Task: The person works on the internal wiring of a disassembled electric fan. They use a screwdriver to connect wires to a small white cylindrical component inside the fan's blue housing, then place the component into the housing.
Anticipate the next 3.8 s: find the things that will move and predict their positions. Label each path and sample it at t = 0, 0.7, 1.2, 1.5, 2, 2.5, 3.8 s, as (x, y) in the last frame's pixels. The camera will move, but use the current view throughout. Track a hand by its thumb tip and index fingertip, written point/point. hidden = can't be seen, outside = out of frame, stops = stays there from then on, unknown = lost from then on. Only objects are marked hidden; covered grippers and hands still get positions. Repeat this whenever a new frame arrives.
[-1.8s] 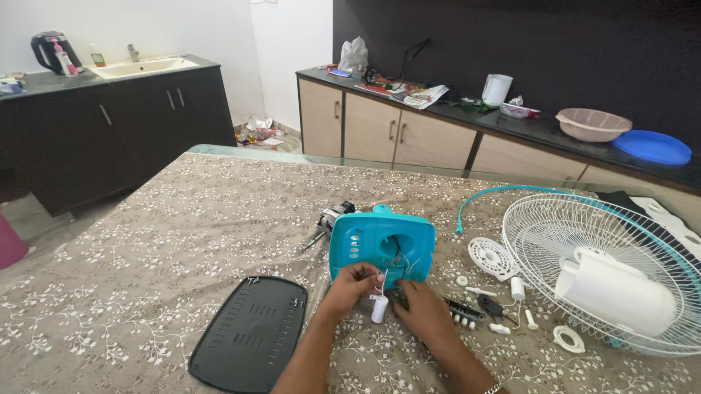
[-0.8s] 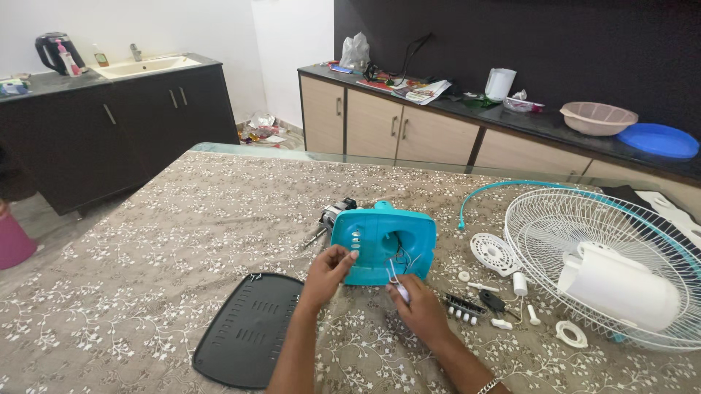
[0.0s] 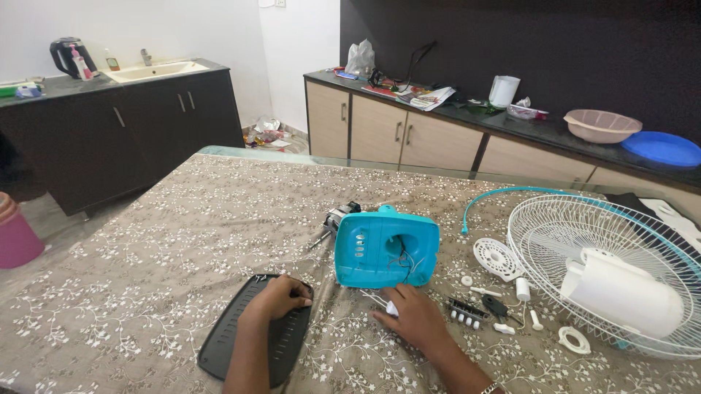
white cylindrical capacitor with wires: (392, 309) (397, 315) (397, 315) (398, 315) (399, 288) (390, 304) (395, 254)
left hand: (309, 305)/(307, 296) (390, 290)/(391, 280) (393, 295)/(390, 279) (393, 331)/(395, 305) (386, 291)/(387, 269) (342, 257)/(338, 244) (400, 260)/(391, 246)
right hand: (375, 315)/(385, 292) (396, 289)/(388, 280) (404, 286)/(394, 286) (426, 277)/(421, 289) (397, 296)/(403, 287) (386, 313)/(396, 302) (417, 259)/(410, 258)

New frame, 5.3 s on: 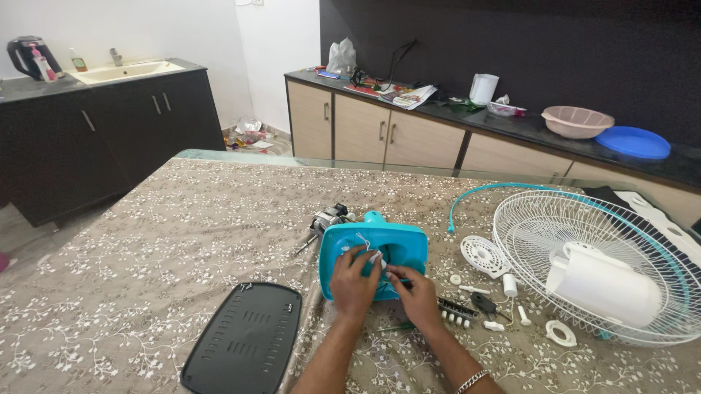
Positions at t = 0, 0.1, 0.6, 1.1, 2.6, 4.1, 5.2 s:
green-handled screwdriver: (401, 327) (401, 327) (401, 327) (401, 327) (401, 327) (401, 327) (410, 294)
left hand: (379, 260)/(374, 253) (379, 260)/(373, 253) (378, 260)/(373, 251) (378, 261)/(374, 250) (360, 261)/(341, 244) (381, 259)/(379, 254) (381, 260)/(379, 251)
right hand: (390, 277)/(388, 266) (390, 276)/(388, 267) (391, 263)/(388, 257) (385, 258)/(383, 255) (381, 256)/(380, 248) (393, 254)/(393, 252) (412, 300)/(407, 284)

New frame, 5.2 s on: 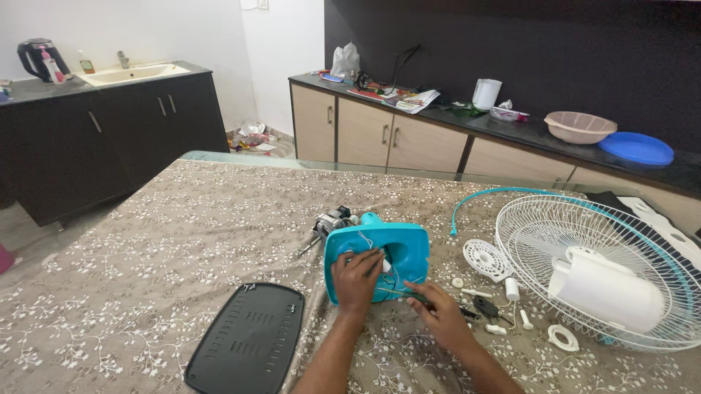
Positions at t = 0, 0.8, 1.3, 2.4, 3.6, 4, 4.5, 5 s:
green-handled screwdriver: (412, 294) (400, 280) (401, 278) (397, 272) (388, 267) (386, 267) (389, 266) (396, 268)
left hand: (382, 261)/(380, 253) (380, 260)/(378, 254) (381, 263)/(380, 253) (379, 261)/(376, 254) (351, 257)/(336, 249) (326, 248)/(320, 236) (356, 260)/(344, 249) (381, 264)/(376, 254)
right hand: (412, 302)/(407, 286) (395, 280)/(396, 270) (395, 278)/(397, 269) (392, 277)/(397, 266) (390, 286)/(384, 279) (386, 290)/(380, 285) (392, 279)/(392, 270) (395, 274)/(399, 260)

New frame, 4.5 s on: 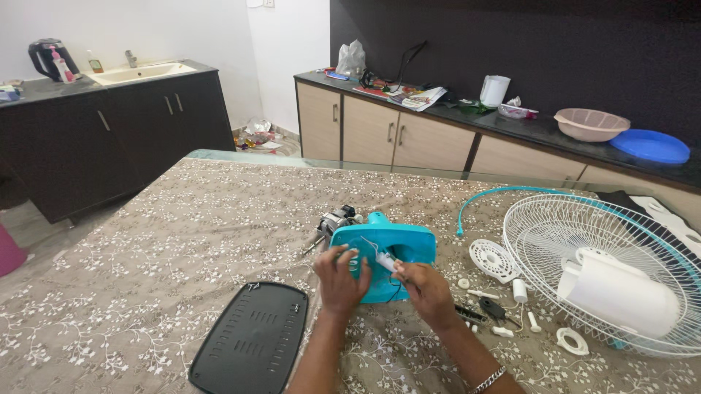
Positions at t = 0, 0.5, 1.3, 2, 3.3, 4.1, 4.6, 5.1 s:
green-handled screwdriver: (398, 265) (404, 267) (401, 278) (402, 279) (394, 268) stops
left hand: (364, 258)/(351, 247) (389, 262)/(384, 253) stops
right hand: (400, 278)/(400, 269) (404, 273)/(407, 259) (401, 282)/(401, 272) (405, 285)/(403, 276) (403, 292)/(391, 281) (397, 287)/(391, 277) (400, 288)/(390, 277) (397, 284)/(396, 274)

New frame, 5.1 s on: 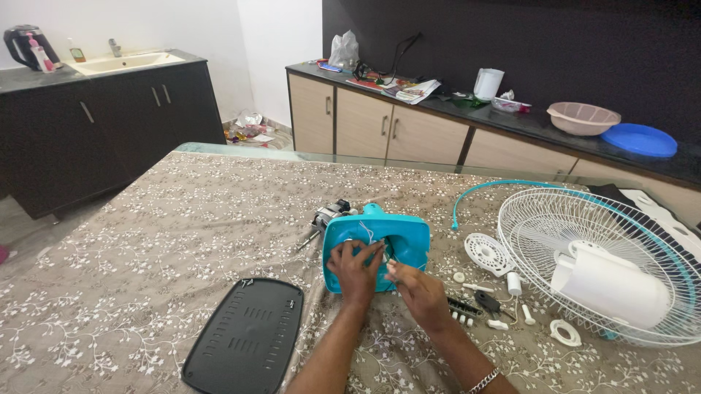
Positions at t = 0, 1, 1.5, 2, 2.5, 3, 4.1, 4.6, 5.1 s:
blue fan base housing: (377, 248) (377, 248) (377, 249) (381, 255) (387, 254) (400, 260) (383, 253) stops
green-handled screwdriver: (390, 259) (386, 255) (385, 256) (392, 267) (412, 263) (414, 263) (407, 282) (407, 281) (396, 264)
left hand: (383, 253)/(380, 245) (381, 252)/(380, 243) (338, 237)/(323, 230) (330, 243)/(330, 240) (345, 250)/(344, 245) (353, 253)/(352, 247) (387, 258)/(382, 250) stops
right hand: (392, 280)/(391, 270) (392, 279)/(381, 264) (397, 281)/(381, 266) (396, 288)/(392, 279) (414, 276)/(418, 259) (414, 265)/(418, 266) (402, 285)/(402, 270) (400, 282)/(402, 267) (396, 277)/(396, 261)

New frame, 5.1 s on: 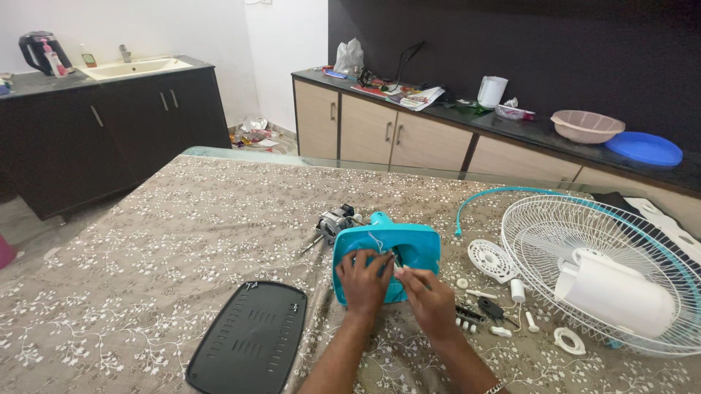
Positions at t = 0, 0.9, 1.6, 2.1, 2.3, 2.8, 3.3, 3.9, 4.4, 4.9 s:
green-handled screwdriver: (400, 268) (397, 273) (398, 266) (396, 269) (395, 272) (396, 267) (397, 271) (414, 274) (416, 265) (417, 266)
left hand: (391, 261)/(387, 255) (393, 262)/(388, 254) (392, 260)/(389, 254) (391, 260)/(388, 253) (391, 260)/(387, 252) (391, 260)/(387, 253) (391, 262)/(387, 255) (353, 246)/(345, 237) (357, 250)/(356, 242) (360, 252)/(357, 246)
right hand: (400, 282)/(400, 266) (403, 292)/(392, 279) (403, 289)/(398, 275) (403, 291)/(389, 276) (400, 294)/(389, 279) (399, 289)/(394, 275) (394, 287)/(396, 272) (410, 279)/(415, 268) (421, 264)/(414, 270) (417, 265)/(418, 276)

